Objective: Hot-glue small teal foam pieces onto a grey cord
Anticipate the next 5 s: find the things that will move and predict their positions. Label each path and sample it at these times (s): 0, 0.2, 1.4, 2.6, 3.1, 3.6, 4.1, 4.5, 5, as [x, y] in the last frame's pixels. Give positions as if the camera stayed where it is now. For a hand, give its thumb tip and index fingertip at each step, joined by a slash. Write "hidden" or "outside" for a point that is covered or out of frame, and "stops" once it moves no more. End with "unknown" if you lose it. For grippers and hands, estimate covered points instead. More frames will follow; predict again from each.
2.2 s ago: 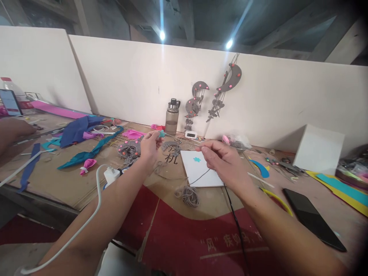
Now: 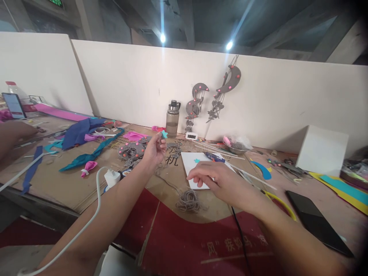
small teal foam star: [164, 134] [169, 138] [180, 149] stops
blue hot glue gun: [214, 157] [215, 156] [219, 155] [202, 156] [201, 158] stops
left hand: [161, 134]/[160, 136] [166, 137]/[164, 139] [179, 147]/[177, 149] stops
right hand: [202, 177]/[191, 183] [218, 158]/[211, 161] [216, 158]/[218, 160] [197, 165]/[197, 162] [196, 166]/[194, 162] stops

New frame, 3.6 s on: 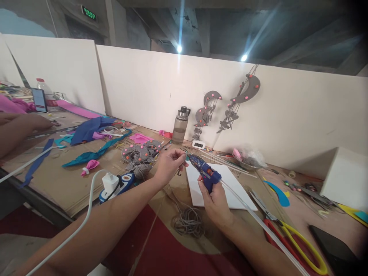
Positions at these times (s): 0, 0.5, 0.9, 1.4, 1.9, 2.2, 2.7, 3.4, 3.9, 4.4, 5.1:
blue hot glue gun: [206, 171] [206, 172] [206, 173] [207, 173] [206, 173] [207, 173] [207, 173] [206, 173] [209, 171] [207, 172] [220, 162]
right hand: [201, 182]/[200, 177] [201, 182]/[200, 176] [201, 182]/[200, 174] [201, 182]/[200, 175] [200, 183]/[200, 174] [200, 182]/[200, 173] [200, 182]/[200, 174] [200, 183]/[201, 174] [201, 181]/[201, 176] [200, 182]/[200, 172] [214, 168]/[214, 167]

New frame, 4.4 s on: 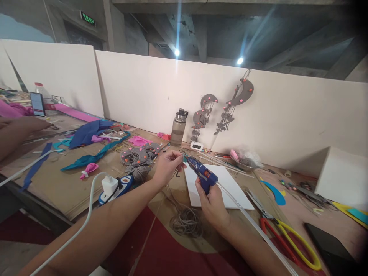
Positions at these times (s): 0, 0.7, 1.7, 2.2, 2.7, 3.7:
blue hot glue gun: [204, 173] [216, 163] [221, 180] stops
left hand: [185, 157]/[182, 158] [182, 154]/[179, 153] [188, 162]/[191, 160] [184, 157]/[186, 157] [186, 157]/[186, 157] [186, 157]/[186, 160]
right hand: [198, 183]/[198, 173] [212, 169]/[211, 168] [193, 165]/[197, 166] [186, 160]/[188, 161] [190, 159]/[188, 164] [189, 161]/[189, 167]

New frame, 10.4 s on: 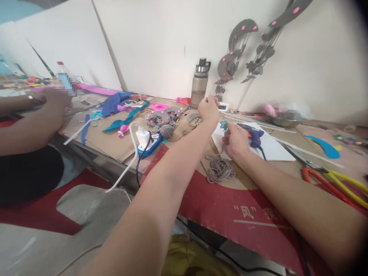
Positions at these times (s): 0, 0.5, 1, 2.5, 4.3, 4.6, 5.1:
small teal foam star: [224, 125] [222, 124] [226, 125] [235, 117] hidden [226, 111] [225, 111]
right hand: [225, 124]/[233, 130] [225, 124]/[230, 129] [227, 124]/[232, 129] [239, 112]/[234, 117] [228, 107]/[223, 108] [252, 108]/[248, 108] [259, 117]/[255, 117]

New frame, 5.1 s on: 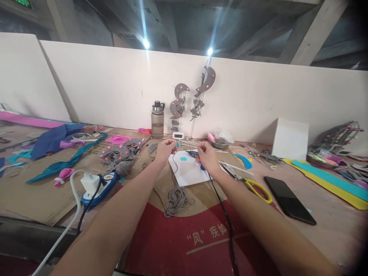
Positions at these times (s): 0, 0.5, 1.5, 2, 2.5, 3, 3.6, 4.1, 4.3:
blue hot glue gun: [195, 155] [198, 157] [213, 107] [195, 143] [191, 148] stops
right hand: [200, 148]/[198, 148] [199, 158]/[206, 159] [206, 121]/[209, 118] [191, 150]/[192, 147] [189, 154]/[189, 149] stops

